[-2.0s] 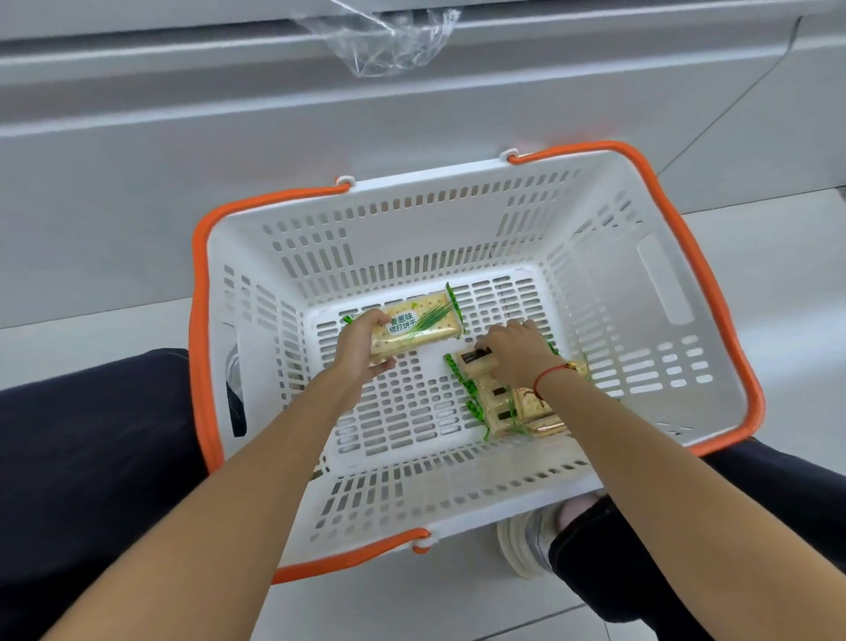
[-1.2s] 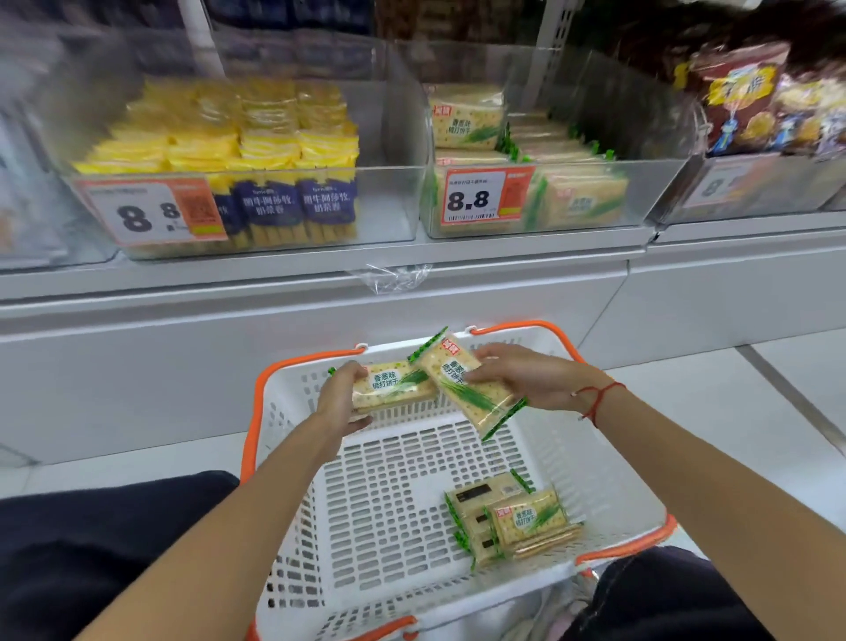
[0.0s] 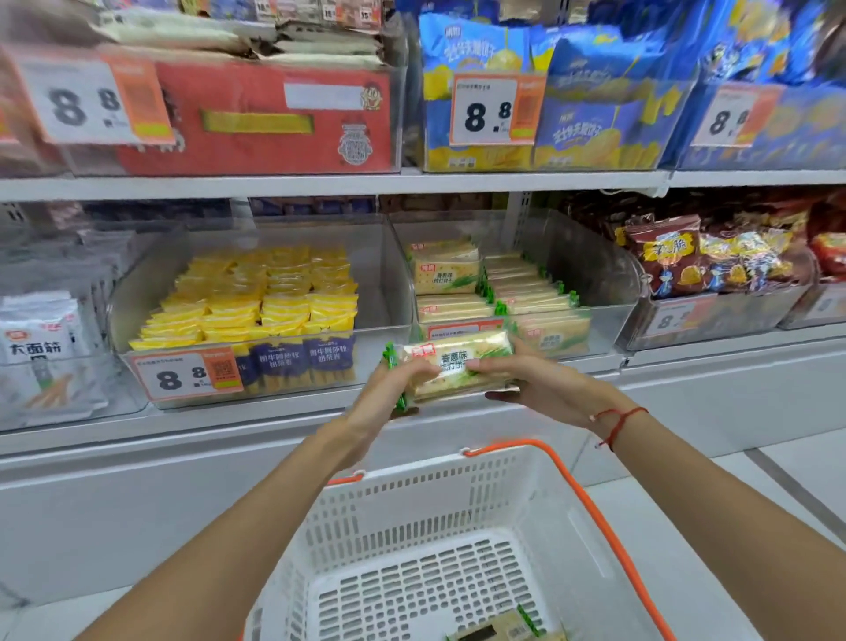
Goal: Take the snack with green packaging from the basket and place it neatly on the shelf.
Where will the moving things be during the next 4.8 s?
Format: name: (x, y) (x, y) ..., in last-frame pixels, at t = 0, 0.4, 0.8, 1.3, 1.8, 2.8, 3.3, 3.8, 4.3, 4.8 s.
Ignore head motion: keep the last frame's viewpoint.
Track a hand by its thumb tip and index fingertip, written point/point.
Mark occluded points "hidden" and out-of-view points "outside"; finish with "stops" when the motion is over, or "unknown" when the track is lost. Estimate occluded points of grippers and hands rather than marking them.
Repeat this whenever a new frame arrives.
green-edged cracker pack: (456, 361) (494, 263) (458, 270) (455, 287) stops
green-edged cracker pack: outside outside outside outside outside outside outside outside (496, 599) (466, 520)
green-edged cracker pack: (496, 630) (496, 630) (496, 630) (496, 630) (496, 630) (496, 630) (496, 630) (488, 626) (462, 565) (444, 549)
left hand: (449, 365)/(438, 366) (490, 267)/(454, 237) (451, 263)/(426, 230) (450, 282)/(423, 263) (440, 283)/(417, 271) (455, 349)/(458, 345) (436, 553)/(448, 552) outside/(466, 623) (438, 581)/(447, 596) (414, 523)/(424, 541)
right hand: (466, 371)/(470, 337) (505, 274)/(524, 238) (471, 269)/(487, 269) (467, 295)/(461, 251) (459, 296)/(456, 251) (494, 376)/(492, 376) (517, 576)/(511, 570) outside/(526, 613) (502, 589)/(493, 574) (480, 515)/(474, 502)

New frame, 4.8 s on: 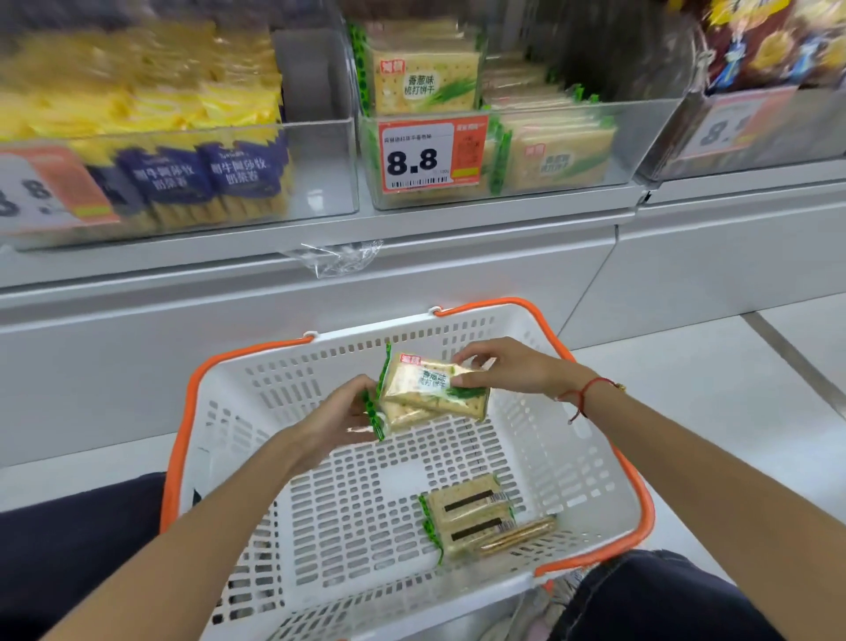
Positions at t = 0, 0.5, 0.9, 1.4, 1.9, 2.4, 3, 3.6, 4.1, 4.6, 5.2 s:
green-edged cracker pack: (434, 383) (397, 403) (402, 425) (384, 410) (370, 420) (360, 402) (378, 365) (415, 277) hidden hidden hidden
green-edged cracker pack: (407, 412) (389, 437) (400, 447) hidden hidden hidden hidden hidden hidden hidden hidden
green-edged cracker pack: (465, 500) (465, 500) (465, 500) (465, 500) (444, 471) (439, 382) (372, 341) (411, 251) outside (441, 77) (439, 87)
left hand: (377, 388)/(387, 405) (349, 352)/(396, 395) (377, 405)/(387, 419) (365, 420)/(362, 419) (339, 427)/(345, 422) (325, 402)/(329, 400) (305, 325)/(355, 338) (378, 247)/(390, 264) outside (422, 84)/(399, 39) (397, 71)/(397, 34)
right hand: (451, 378)/(446, 365) (416, 391)/(412, 380) (412, 410)/(447, 413) (485, 489)/(466, 463) (470, 484)/(459, 470) (449, 361)/(443, 377) (387, 315)/(410, 321) (407, 215)/(435, 258) (523, 3)/outside (463, 101)/(474, 26) (480, 87)/(463, 33)

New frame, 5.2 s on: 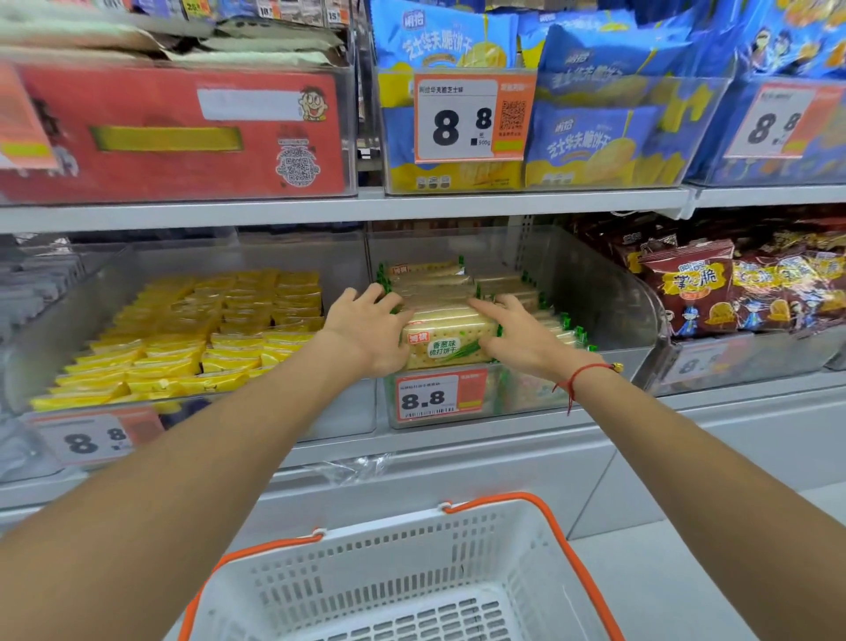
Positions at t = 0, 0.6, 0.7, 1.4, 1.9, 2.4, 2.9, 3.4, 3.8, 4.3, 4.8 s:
green-edged cracker pack: outside outside outside outside outside outside outside outside (374, 578) (406, 537) hidden
green-edged cracker pack: outside outside outside outside outside outside (485, 630) (450, 555) (419, 509) (421, 505) (471, 344)
left hand: (414, 332)/(415, 298) (428, 323)/(435, 296) (434, 351)/(444, 330) outside outside outside outside (361, 573)/(375, 603) (344, 531)/(383, 537) (365, 455)/(422, 475) (451, 336)/(430, 292)
right hand: (481, 337)/(467, 294) (489, 335)/(489, 321) (495, 369)/(493, 365) outside outside outside (491, 631)/(502, 622) (465, 566)/(453, 548) (437, 540)/(432, 502) (437, 525)/(439, 488) (495, 356)/(483, 321)

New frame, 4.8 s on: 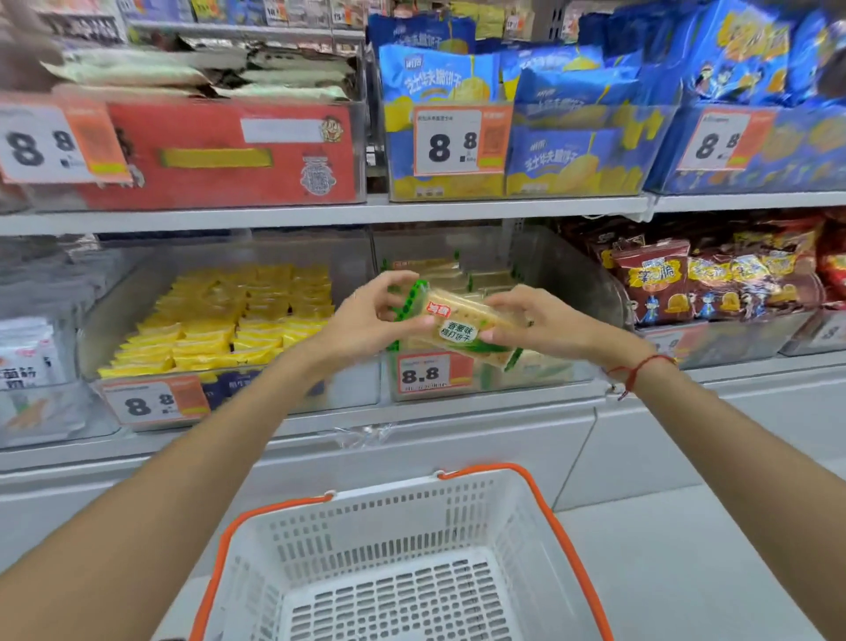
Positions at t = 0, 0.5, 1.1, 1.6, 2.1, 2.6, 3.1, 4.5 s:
green-edged cracker pack: (460, 325) (433, 329) (448, 335) stops
left hand: (442, 316)/(426, 282) (415, 329)/(418, 292) (411, 298)/(415, 293) (408, 282)/(405, 288) (399, 277)/(392, 278) (412, 261)/(407, 262) (400, 271)/(395, 270) (438, 305)/(431, 278)
right hand: (479, 334)/(471, 307) (452, 324)/(442, 298) (462, 309)/(451, 286) (443, 276)/(428, 265) (444, 261)/(447, 261) (446, 264)/(460, 269) (436, 260)/(426, 252) (451, 292)/(465, 261)

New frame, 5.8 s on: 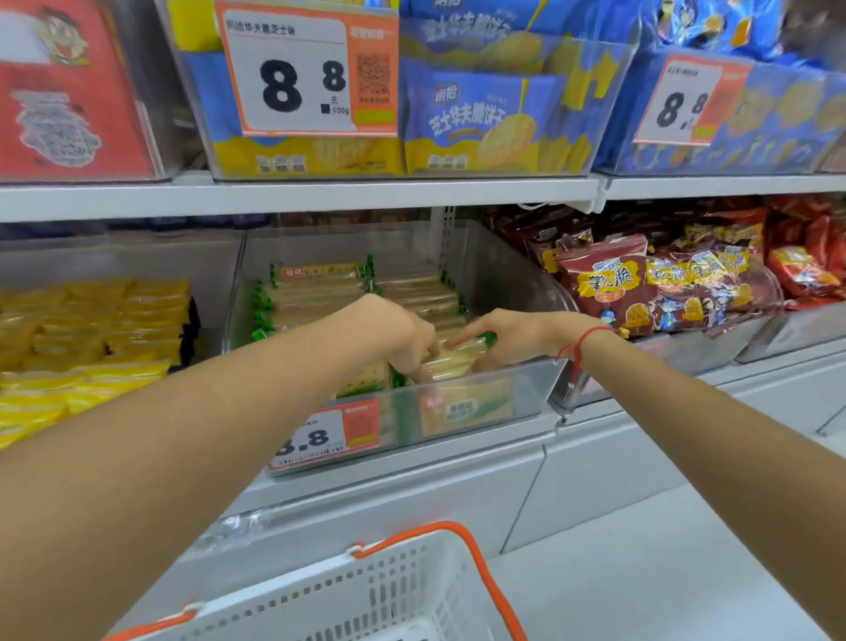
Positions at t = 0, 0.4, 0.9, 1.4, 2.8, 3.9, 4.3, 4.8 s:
left hand: (435, 381)/(436, 348) (414, 318)/(406, 330) (314, 306)/(341, 309) outside (5, 371)/(34, 344) outside outside outside
right hand: (468, 371)/(443, 347) (430, 338)/(429, 331) (401, 318)/(392, 322) (93, 438)/(82, 418) (100, 350)/(139, 343) outside outside outside

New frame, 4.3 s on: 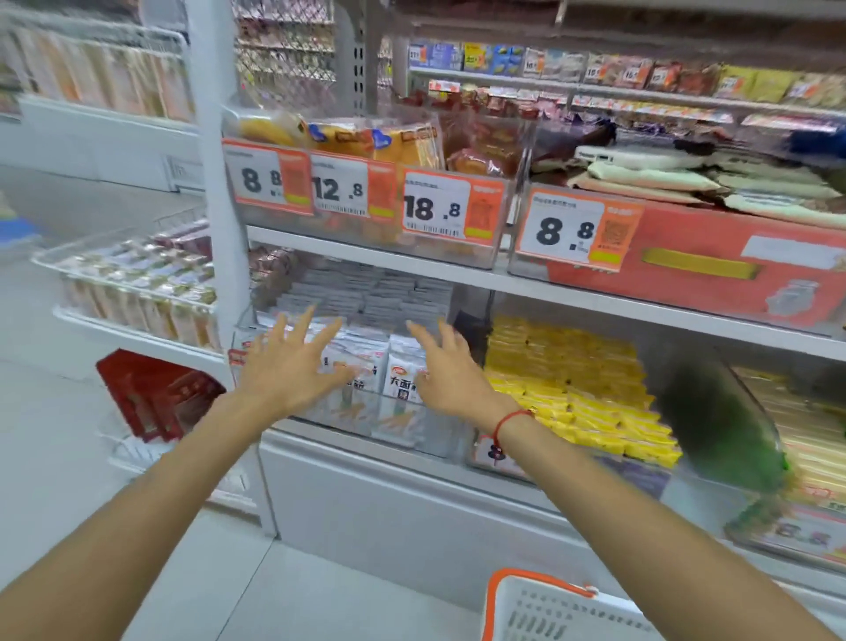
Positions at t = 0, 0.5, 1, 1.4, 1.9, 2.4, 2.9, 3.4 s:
left hand: (353, 365)/(338, 315) (350, 352)/(347, 322) (278, 333)/(270, 300) (295, 339)/(298, 318) (384, 322)/(392, 316) (405, 345)/(409, 338) (412, 355)/(414, 336) (399, 330)/(403, 318)
right hand: (420, 371)/(412, 319) (385, 366)/(382, 325) (342, 342)/(354, 303) (327, 348)/(337, 325) (442, 360)/(440, 353) (409, 357)/(417, 338) unknown

